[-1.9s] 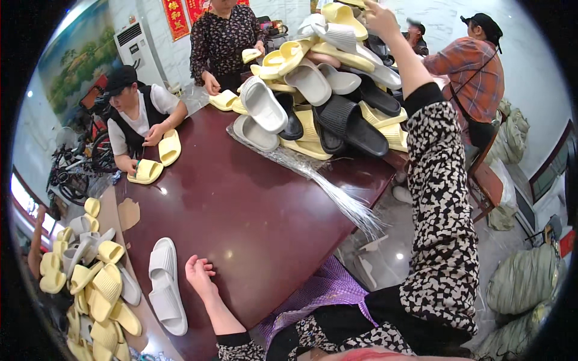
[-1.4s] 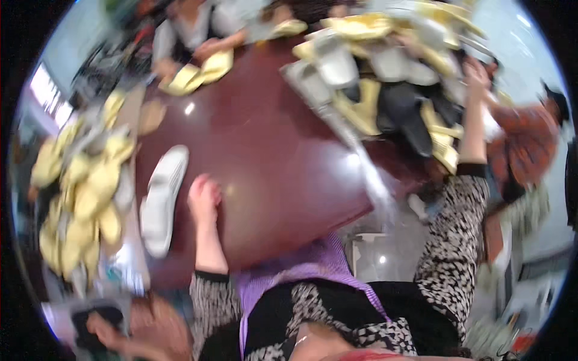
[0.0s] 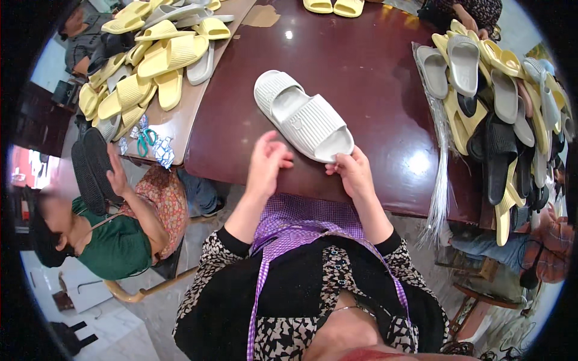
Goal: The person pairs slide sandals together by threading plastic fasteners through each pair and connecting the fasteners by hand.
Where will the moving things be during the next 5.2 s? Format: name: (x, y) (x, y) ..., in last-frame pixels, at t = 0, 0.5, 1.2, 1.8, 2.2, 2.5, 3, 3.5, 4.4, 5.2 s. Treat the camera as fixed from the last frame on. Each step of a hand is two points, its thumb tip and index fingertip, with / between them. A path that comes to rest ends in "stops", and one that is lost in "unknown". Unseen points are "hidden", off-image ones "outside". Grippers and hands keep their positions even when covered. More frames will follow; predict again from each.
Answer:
light grey slide sandal: (314, 126) (338, 164) (378, 148) (374, 144) stops
light grey slide sandal: (280, 97) (260, 127) (307, 124) (336, 132) stops
thin clear plastic fastener: hidden hidden hidden hidden hidden hidden hidden hidden (432, 158) (418, 130)
left hand: (284, 146)/(276, 134) (232, 114)/(237, 112) (291, 67)/(295, 64) (331, 143)/(338, 129) (332, 150)/(339, 137) (335, 151)/(343, 140) (333, 155)/(340, 143) (402, 166)/(411, 156) (428, 160)/(429, 159) (357, 105)/(359, 104)
right hand: (338, 155)/(334, 145) (372, 188)/(369, 169) (389, 81)/(394, 73) (447, 160)/(448, 159) (447, 162)/(447, 163) (449, 161)/(449, 162) (449, 152)/(449, 153) (452, 166)/(452, 164) (438, 160)/(439, 159) (441, 155)/(442, 156)

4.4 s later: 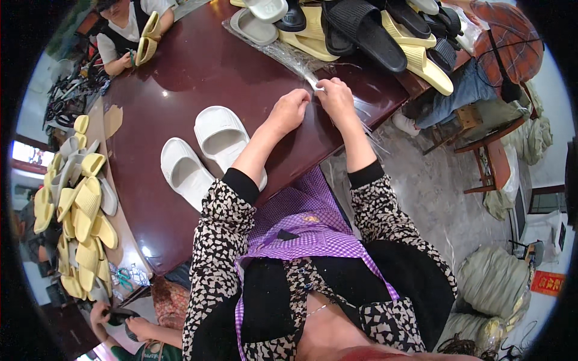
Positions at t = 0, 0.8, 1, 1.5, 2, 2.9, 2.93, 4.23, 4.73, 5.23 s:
light grey slide sandal: (190, 174) (190, 174) (190, 174) (190, 174) (190, 174) (190, 174) (190, 174) (210, 186) (229, 199) (229, 199)
thin clear plastic fastener: (312, 94) (249, 100) (205, 113) (227, 174) (233, 193) (221, 157) (220, 157) (198, 138) (198, 122) (212, 118)
left hand: (307, 100)/(308, 98) (184, 140)/(185, 138) (164, 173)/(164, 170) (211, 197)/(208, 196) (209, 213)/(208, 212) (208, 172)/(207, 169) (207, 171)/(206, 167) (214, 168)/(213, 159) (193, 130)/(196, 124) (208, 130)/(211, 128)
right hand: (321, 89)/(321, 87) (322, 81)/(324, 80) (324, 81)/(326, 79) (254, 157)/(240, 150) (259, 181)/(251, 178) (242, 146)/(233, 144) (242, 145)/(232, 143) (198, 124)/(194, 125) (204, 117)/(200, 118) (222, 117)/(217, 114)

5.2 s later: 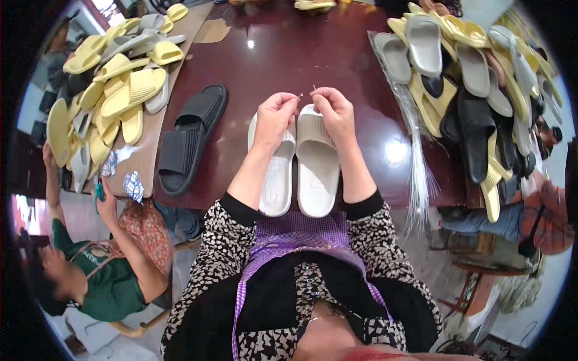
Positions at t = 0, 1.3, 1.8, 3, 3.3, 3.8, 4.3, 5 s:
light grey slide sandal: (317, 161) (317, 161) (317, 161) (317, 161) (317, 161) (326, 144) (332, 132) (394, 112)
light grey slide sandal: (275, 167) (275, 167) (275, 167) (275, 167) (275, 167) (280, 149) (289, 151) (354, 145)
thin clear plastic fastener: (305, 94) (299, 99) (300, 99) (298, 105) (302, 100) (298, 95) (295, 91) (324, 90)
left hand: (295, 100)/(298, 100) (294, 101)/(295, 101) (296, 103)/(297, 102) (294, 105)/(297, 105) (296, 102)/(298, 102) (249, 90)/(250, 81) (254, 99)/(255, 97) (252, 101)/(255, 99)
right hand: (313, 98)/(311, 94) (306, 108)/(306, 106) (307, 106)/(307, 107) (304, 110)/(305, 109) (308, 104)/(308, 103) (297, 157)/(302, 152) (299, 138)/(311, 135) (376, 132)/(381, 129)

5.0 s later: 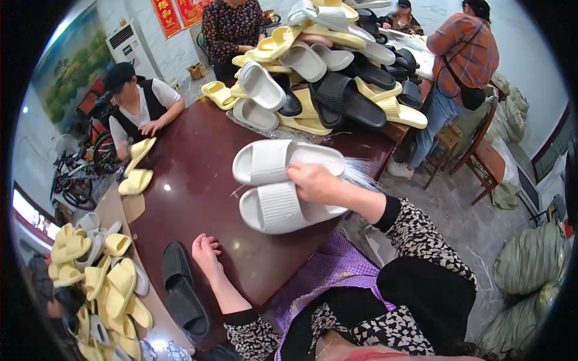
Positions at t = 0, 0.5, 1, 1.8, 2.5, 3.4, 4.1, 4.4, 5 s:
light grey slide sandal: (289, 162) (300, 121) (327, 64) (344, 59) (327, 67) (309, 112) (309, 123) stops
light grey slide sandal: (289, 207) (296, 157) (307, 91) (315, 80) (304, 97) (320, 147) stops
black slide sandal: (189, 305) (189, 305) (189, 305) (189, 305) (189, 305) (189, 305) (242, 308) (255, 287) (281, 280)
black slide sandal: (177, 264) (177, 264) (177, 264) (177, 264) (177, 264) (177, 264) (211, 290) (219, 288) (230, 293)
left hand: (203, 237)/(204, 234) (199, 243)/(200, 240) (213, 255)/(213, 251) (225, 269)/(224, 265) (224, 266)/(223, 262) (231, 288)/(225, 285) (252, 316)/(236, 318) (269, 302)/(257, 299) (219, 307)/(221, 302)
right hand: (294, 183)/(295, 178) (302, 137)/(303, 133) (310, 69)/(313, 65) (326, 62)/(329, 57) (306, 90)/(309, 78) (316, 128)/(311, 108) (286, 275)/(272, 265) (279, 276)/(272, 273) (307, 267)/(294, 262)

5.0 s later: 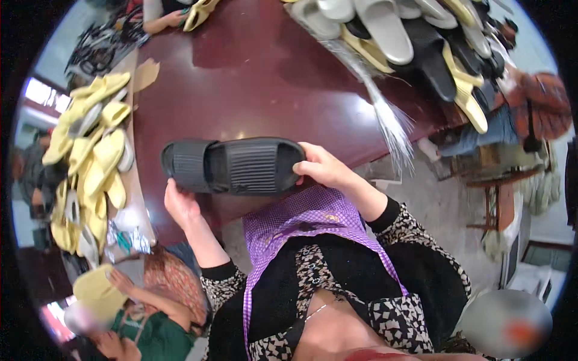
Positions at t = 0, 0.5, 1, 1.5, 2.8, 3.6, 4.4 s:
black slide sandal: (253, 167) (298, 114) (282, 123) (278, 128) stops
black slide sandal: (191, 164) (181, 187) (206, 139) (223, 140) stops
thin clear plastic fastener: hidden hidden hidden hidden (372, 140) (327, 174) (250, 145)
left hand: (170, 176)/(176, 171) (134, 175)/(141, 168) (166, 110)/(173, 108) (227, 133)/(223, 121) (350, 151)/(355, 137) (292, 188)/(291, 179) (267, 162)/(265, 161)
right hand: (296, 167)/(284, 154) (354, 107)/(348, 88) (264, 47)/(264, 37) (388, 101)/(390, 99) (382, 149)/(382, 148) (370, 137)/(366, 133) (285, 124)/(272, 119)

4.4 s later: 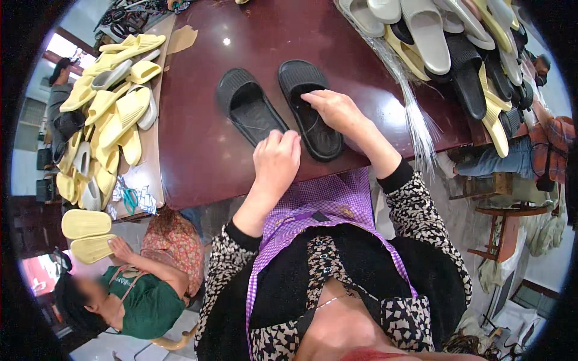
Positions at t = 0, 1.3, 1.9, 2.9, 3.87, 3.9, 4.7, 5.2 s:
thin clear plastic fastener: (280, 120) (325, 124) (310, 117) (292, 105) (292, 107) (292, 107) (295, 102) (295, 108)
left hand: (295, 139)/(293, 138) (310, 139)/(309, 138) (311, 143)/(305, 147) (275, 103)/(270, 102) (272, 123)/(264, 131) (272, 124)/(264, 133) (289, 118)/(281, 128) (293, 129)/(283, 139)
right hand: (317, 106)/(306, 99) (338, 102)/(332, 95) (323, 105)/(321, 104) (333, 65)/(332, 62) (331, 65)/(330, 62) (330, 65)/(329, 62) (333, 70)/(329, 61) (332, 71)/(330, 63)

